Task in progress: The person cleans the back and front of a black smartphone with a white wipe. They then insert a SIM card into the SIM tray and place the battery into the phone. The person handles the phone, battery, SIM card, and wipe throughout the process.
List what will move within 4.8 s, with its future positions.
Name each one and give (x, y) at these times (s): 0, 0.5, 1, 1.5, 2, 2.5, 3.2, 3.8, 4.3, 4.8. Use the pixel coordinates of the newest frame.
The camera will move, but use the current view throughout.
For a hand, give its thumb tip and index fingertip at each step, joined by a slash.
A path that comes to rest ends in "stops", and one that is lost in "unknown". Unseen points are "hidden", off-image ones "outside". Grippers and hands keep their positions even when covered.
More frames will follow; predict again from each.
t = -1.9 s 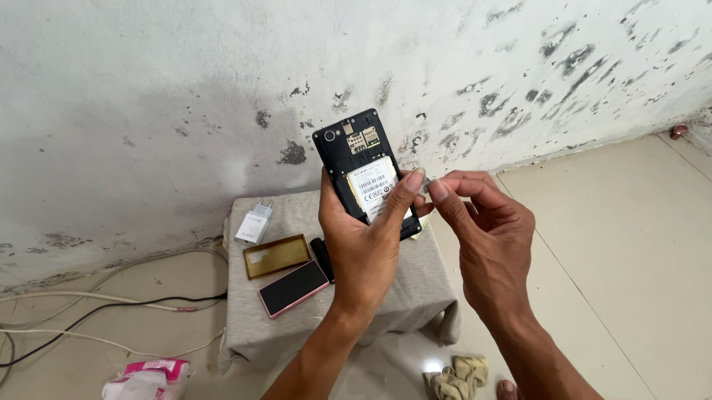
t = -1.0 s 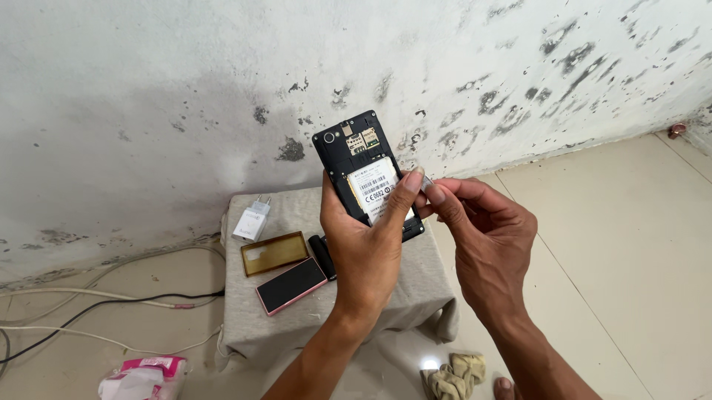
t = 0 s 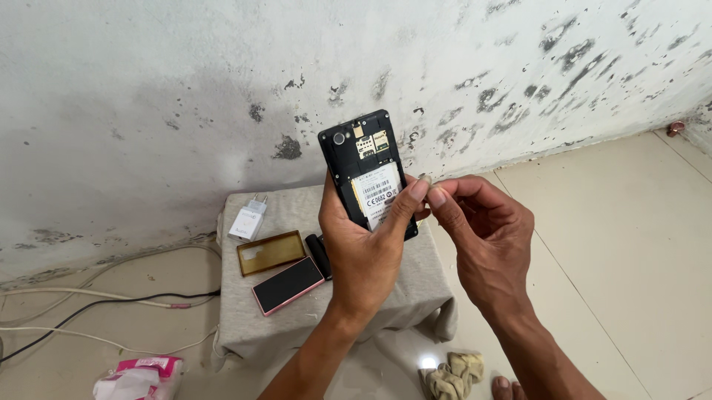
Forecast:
black smartphone with open back: (368, 179) (364, 178) (363, 180) (368, 191) (363, 182) (356, 179) (339, 179) (348, 180) (360, 180) (365, 183)
small white SIM card: (428, 184) (423, 187) (423, 189) (421, 197) (419, 194) (421, 186) (405, 184) (408, 195) (418, 196) (411, 189)
left hand: (418, 184)/(395, 165) (414, 180)/(396, 174) (411, 181)/(390, 173) (414, 188)/(393, 180) (411, 181)/(393, 179) (405, 181)/(387, 174) (391, 179)/(370, 171) (399, 180)/(380, 175) (411, 182)/(390, 174) (321, 182)/(386, 160)
right hand: (436, 199)/(431, 192) (433, 197)/(427, 194) (434, 194)/(426, 194) (427, 202)/(429, 207) (429, 200)/(425, 200) (428, 193)/(423, 191) (416, 188)/(410, 188) (418, 194)/(414, 195) (429, 197)/(424, 196) (422, 198)/(417, 195)

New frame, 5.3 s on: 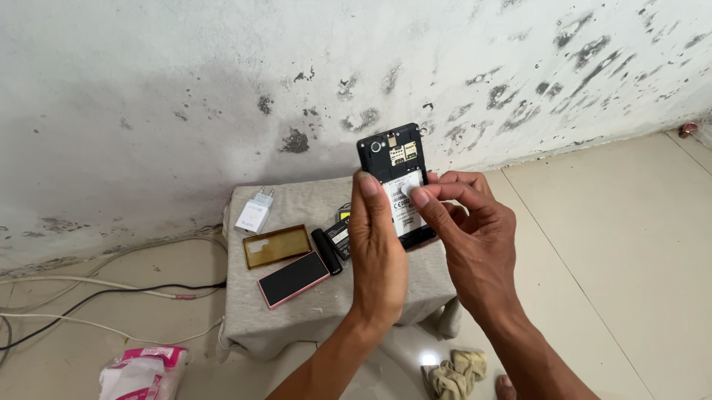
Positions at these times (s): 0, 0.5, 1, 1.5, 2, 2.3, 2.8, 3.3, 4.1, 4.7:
black smartphone with open back: (397, 188) (402, 186) (399, 178) (389, 177) (368, 184) (364, 185) (365, 188) (362, 191) (366, 193) (374, 203)
small white SIM card: (408, 191) (418, 189) (411, 181) (400, 175) (374, 174) (374, 176) (374, 181) (370, 184) (372, 185) (379, 184)
left hand: (363, 181)/(407, 172) (371, 181)/(409, 169) (371, 177)/(412, 174) (376, 185)/(404, 167) (358, 194)/(382, 169) (362, 193)/(381, 166) (368, 201)/(382, 182) (365, 198)/(379, 189) (367, 202)/(380, 195) (374, 203)/(392, 199)
right hand: (418, 196)/(414, 191) (427, 195)/(422, 192) (421, 189)/(415, 186) (412, 186)/(405, 183) (387, 184)/(379, 185) (390, 185)/(377, 188) (390, 186)/(374, 203) (386, 190)/(374, 212) (383, 191)/(375, 202) (392, 180)/(415, 188)

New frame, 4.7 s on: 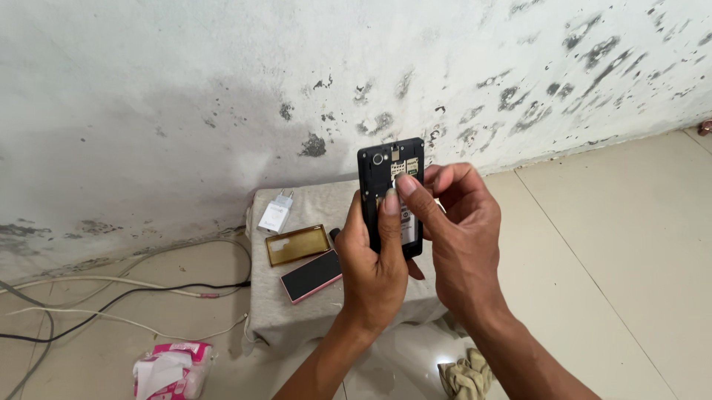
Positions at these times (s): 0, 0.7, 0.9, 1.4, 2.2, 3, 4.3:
black smartphone with open back: (392, 200) (403, 206) (405, 208) (402, 210) (398, 208) (405, 215) (383, 194)
small white SIM card: (397, 182) (409, 185) (410, 187) (408, 186) (403, 184) (412, 192) hidden
left hand: (392, 199)/(409, 196) (411, 204)/(420, 190) (412, 204)/(424, 191) (401, 199)/(422, 199) (395, 195)/(418, 197) (400, 202)/(424, 210) (422, 190)/(415, 191)
right hand: (409, 177)/(431, 186) (417, 181)/(413, 168) (419, 180)/(415, 167) (415, 184)/(414, 177) (430, 181)/(430, 151) (423, 204)/(419, 187) (457, 220)/(449, 199)

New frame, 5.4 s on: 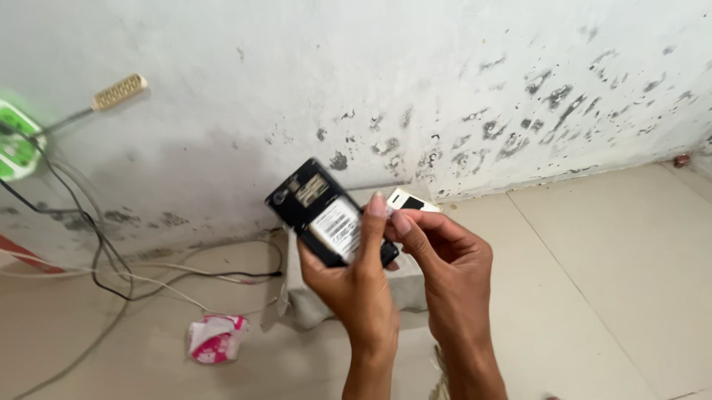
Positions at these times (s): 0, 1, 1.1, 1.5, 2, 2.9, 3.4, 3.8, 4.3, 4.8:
black smartphone with open back: (332, 218) (331, 206) (334, 208) (344, 217) (343, 216) (354, 223) (360, 222) stops
small white SIM card: (389, 212) (388, 200) (390, 199) (398, 209) (397, 214) (408, 215) (412, 217) (413, 218) stops
left hand: (372, 199)/(343, 203) (376, 190)/(345, 188) (377, 190)/(347, 189) (385, 201)/(362, 205) (383, 202)/(362, 207) (396, 208)/(375, 212) (400, 210)/(383, 215) (401, 213)/(383, 216) (403, 215)/(388, 219) (405, 217)/(393, 221)
right hand: (403, 220)/(396, 212) (398, 202)/(390, 201) (400, 202)/(394, 198) (408, 213)/(402, 209) (407, 216)/(400, 213) (420, 218)/(409, 214) (423, 220)/(414, 218) stops

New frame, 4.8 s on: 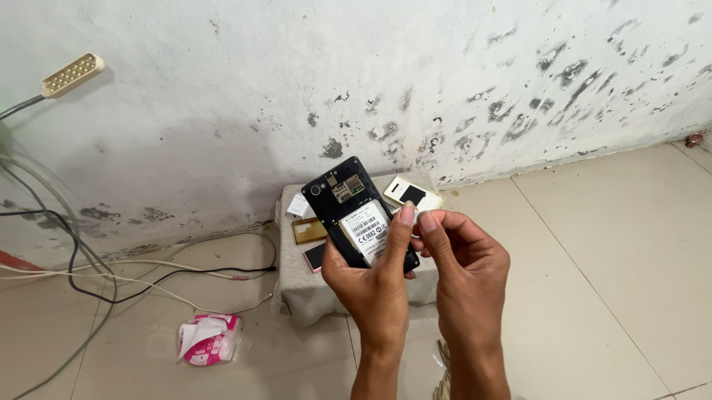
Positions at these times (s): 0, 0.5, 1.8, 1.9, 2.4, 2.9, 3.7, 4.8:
black smartphone with open back: (359, 222) (349, 222) (350, 227) (349, 226) (352, 226) (349, 227) (366, 221) (402, 227)
small white SIM card: (417, 218) (410, 216) (405, 219) (405, 217) (408, 217) (405, 218) (412, 215) (400, 219)
left hand: (405, 212)/(392, 216) (397, 210)/(373, 209) (391, 212)/(374, 216) (393, 214)/(376, 215) (395, 212)/(377, 213) (392, 214)/(375, 215) (348, 232)/(367, 199) (385, 235)/(405, 212)
right hand: (428, 219)/(419, 217) (426, 215)/(417, 218) (423, 221)/(414, 220) (420, 222)/(412, 221) (418, 222)/(410, 222) (422, 221)/(413, 221) (426, 220)/(422, 219) (413, 225)/(407, 231)

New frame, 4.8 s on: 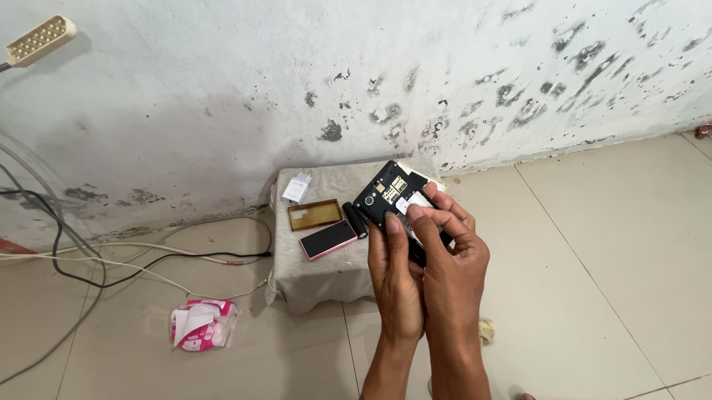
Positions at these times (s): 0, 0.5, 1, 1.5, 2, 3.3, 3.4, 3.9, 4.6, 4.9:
black smartphone with open back: (405, 213) (405, 214) (403, 214) (403, 213) (399, 215) (392, 222) (396, 221) (399, 224) (404, 228) (407, 228)
left hand: (387, 222)/(408, 198) (391, 218)/(408, 197) (396, 214)/(409, 194) (393, 213)/(409, 202) (388, 213)/(396, 200) (386, 209)/(404, 195) (389, 207)/(410, 198) (391, 205)/(414, 199) (372, 210)/(419, 201) (378, 211)/(414, 203)
right hand: (417, 212)/(410, 218) (414, 212)/(409, 218) (414, 213)/(407, 214) (413, 213)/(408, 211) (407, 214)/(405, 210) (403, 205)/(415, 186) (405, 203)/(412, 185) (407, 202)/(414, 188) (416, 205)/(420, 192) (411, 216)/(420, 191)

